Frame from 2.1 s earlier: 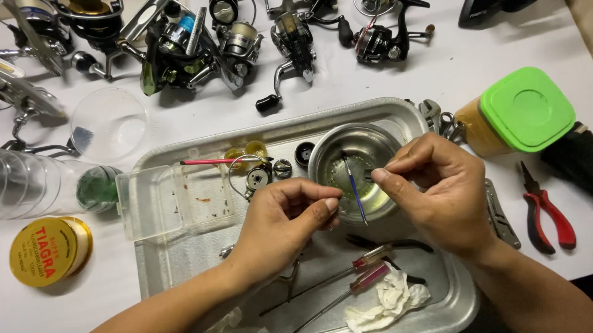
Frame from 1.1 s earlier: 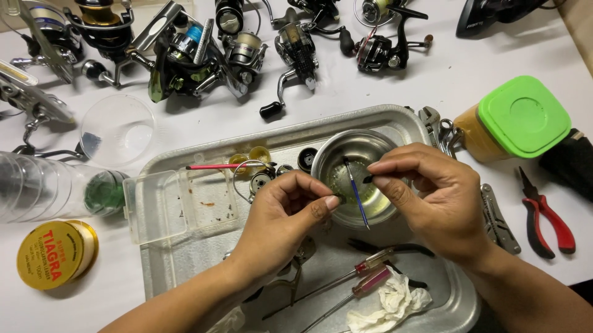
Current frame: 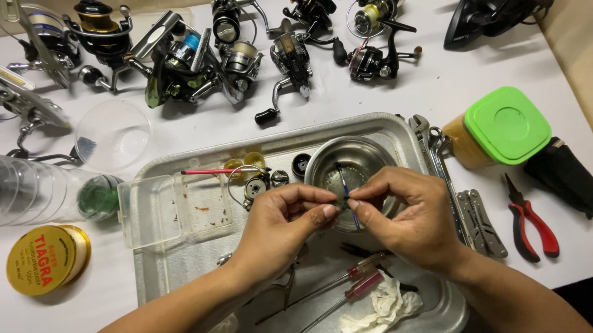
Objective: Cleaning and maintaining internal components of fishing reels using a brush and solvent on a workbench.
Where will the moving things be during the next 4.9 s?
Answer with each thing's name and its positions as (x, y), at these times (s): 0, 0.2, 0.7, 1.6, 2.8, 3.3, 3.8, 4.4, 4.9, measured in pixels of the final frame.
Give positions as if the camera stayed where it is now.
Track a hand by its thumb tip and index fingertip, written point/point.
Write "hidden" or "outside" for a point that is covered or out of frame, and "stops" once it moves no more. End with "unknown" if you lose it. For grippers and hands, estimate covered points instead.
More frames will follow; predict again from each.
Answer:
small round metal gear: (338, 205) (337, 205) (336, 209) (338, 211) (339, 217) (340, 219) (340, 223) (341, 225) (335, 213)
small black sandpaper piece: (346, 201) (342, 205) (340, 208) (348, 211) (345, 222) (343, 223) (344, 226) (345, 226) (367, 197)
left hand: (333, 211)/(336, 201) (332, 210)/(333, 200) (333, 210)/(335, 203) (334, 211)/(337, 208) (334, 215)/(336, 212) (334, 218)/(339, 215) (336, 219)/(341, 217) (335, 224)/(343, 221) (330, 213)/(337, 211)
right hand: (350, 201)/(354, 199) (348, 208)/(354, 206) (344, 213)/(351, 209) (351, 211)/(360, 207) (347, 223)/(360, 209) (342, 227)/(355, 219) (344, 231)/(360, 220) (345, 231)/(367, 214) (369, 196)/(388, 190)

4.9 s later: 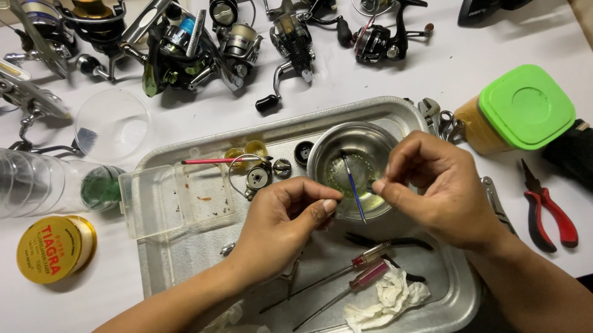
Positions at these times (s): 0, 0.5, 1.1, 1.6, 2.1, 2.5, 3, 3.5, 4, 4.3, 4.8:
small round metal gear: (338, 203) (334, 198) (331, 197) (333, 197) (332, 200) (326, 191) (337, 198) (338, 199) (339, 200) (337, 206) (341, 215)
small black sandpaper piece: (372, 186) (356, 193) (335, 208) (355, 190) (338, 210) (356, 185) (346, 199) (355, 192) (348, 197) (343, 204) (345, 218)
left hand: (333, 203)/(341, 201) (330, 197)/(338, 193) (327, 194)/(331, 188) (328, 195)/(327, 187) (329, 200)/(329, 194) (324, 192)/(317, 186) (336, 202)/(329, 194) (333, 201)/(329, 206) (335, 203)/(335, 200) (336, 206)/(338, 202) (335, 210)/(340, 209)
right hand: (374, 185)/(394, 178) (364, 196)/(366, 187) (334, 217)/(336, 202) (360, 191)/(359, 191) (338, 208)/(341, 204) (365, 188)/(361, 181) (348, 207)/(360, 197) (358, 198)/(365, 188) (352, 211)/(355, 191) (346, 212)/(347, 202) (344, 225)/(371, 209)

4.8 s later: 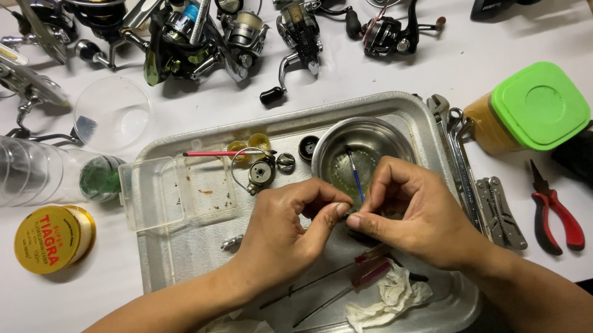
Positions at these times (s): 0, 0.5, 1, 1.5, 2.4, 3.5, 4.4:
small round metal gear: (347, 212) hidden hidden hidden hidden (348, 209) (340, 193)
small black sandpaper piece: (351, 215) hidden hidden hidden hidden (372, 196) (357, 187)
left hand: (341, 207)/(347, 206) (348, 214)/(351, 217) (349, 216)/(349, 214) (347, 213)/(349, 213) (349, 213)/(349, 213) (345, 206)/(346, 209) (338, 192)/(339, 193)
right hand: (349, 223)/(378, 206) (350, 230)/(380, 202) (354, 223)/(391, 192) (355, 223)/(391, 192) (353, 228)/(383, 198) (377, 199)/(427, 176) (361, 191)/(362, 179)

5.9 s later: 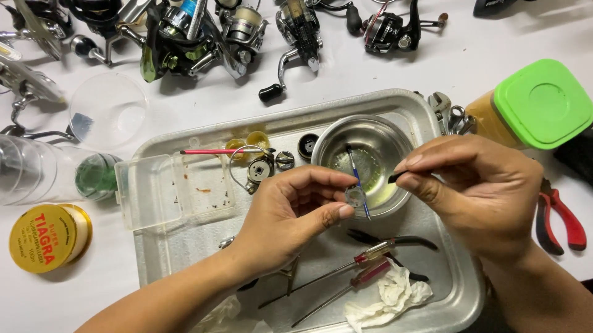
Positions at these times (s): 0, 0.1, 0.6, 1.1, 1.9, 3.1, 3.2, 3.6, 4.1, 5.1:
small round metal gear: (354, 196) (350, 194) (349, 199) (347, 197) (362, 207) (353, 204) (353, 204) (351, 200) (352, 201) (355, 205)
small black sandpaper piece: (395, 178) (385, 195) (362, 194) (352, 193) (369, 201) (360, 207) stops
left hand: (350, 212)/(354, 184) (348, 207)/(351, 179) (348, 212)/(354, 189) (346, 208)/(351, 186) (357, 230)/(356, 203) (350, 216)/(355, 197) (349, 212)/(356, 194) (345, 206)/(346, 199) (346, 208)/(346, 201) (350, 211)/(348, 205)
right hand: (397, 188)/(416, 166) (389, 206)/(397, 176) (358, 210)/(377, 185) (351, 205)/(361, 188) (372, 193)/(372, 196) (363, 203)/(381, 196) (365, 202)/(382, 192) (362, 201)/(375, 189) (361, 202)/(374, 192) (361, 205)/(375, 200)

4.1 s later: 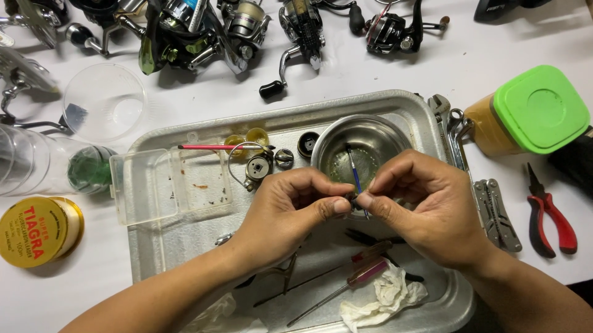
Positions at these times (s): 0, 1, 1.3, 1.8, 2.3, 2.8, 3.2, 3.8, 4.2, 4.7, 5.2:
left hand: (347, 206)/(346, 199) (351, 209)/(348, 203) (350, 211)/(346, 205) (350, 211)/(347, 203) (352, 208)/(352, 202) (350, 206)/(356, 207) (344, 197)/(354, 203) (347, 207)/(345, 194) (348, 207)/(349, 199) (347, 210)/(353, 204) (347, 210)/(351, 205)
right hand: (361, 201)/(374, 191) (362, 203)/(376, 199) (365, 213)/(377, 206) (366, 215)/(382, 211) (365, 200)/(384, 200) (365, 205)/(384, 203) (361, 204)/(381, 198) (364, 207)/(373, 201) (357, 210)/(370, 204) (361, 213)/(375, 209) (367, 203)/(383, 201)

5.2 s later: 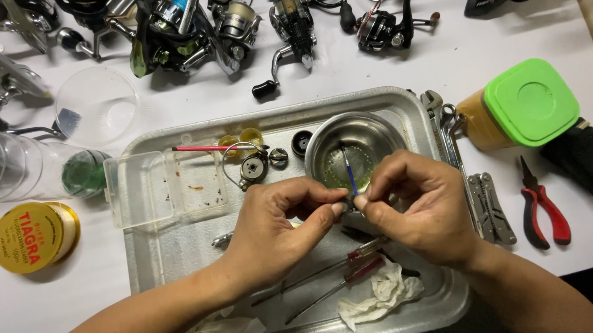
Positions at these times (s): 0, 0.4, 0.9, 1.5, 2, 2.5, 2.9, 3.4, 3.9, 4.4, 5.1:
small black sandpaper piece: (353, 204) (353, 204) (353, 204) (353, 204) (354, 206) (369, 192) hidden hidden hidden (374, 173) (363, 185)
left hand: (339, 207)/(343, 203) (340, 208)/(345, 205) (340, 207)/(344, 201) (342, 210)/(348, 205) (342, 210)/(347, 205) (338, 207)/(344, 203) (340, 210)/(346, 206) (336, 203)/(342, 202) (337, 206)/(342, 199) (341, 205)/(349, 194) (336, 200)/(344, 180)
right hand: (359, 200)/(375, 198) (359, 205)/(373, 203) (356, 205)/(372, 202) (359, 205)/(373, 202) (361, 207)/(376, 205) (373, 190)/(393, 191) (351, 217)/(365, 218) (372, 185)/(392, 187) (349, 211)/(369, 213) (377, 174)/(401, 172) (368, 192)/(366, 161)

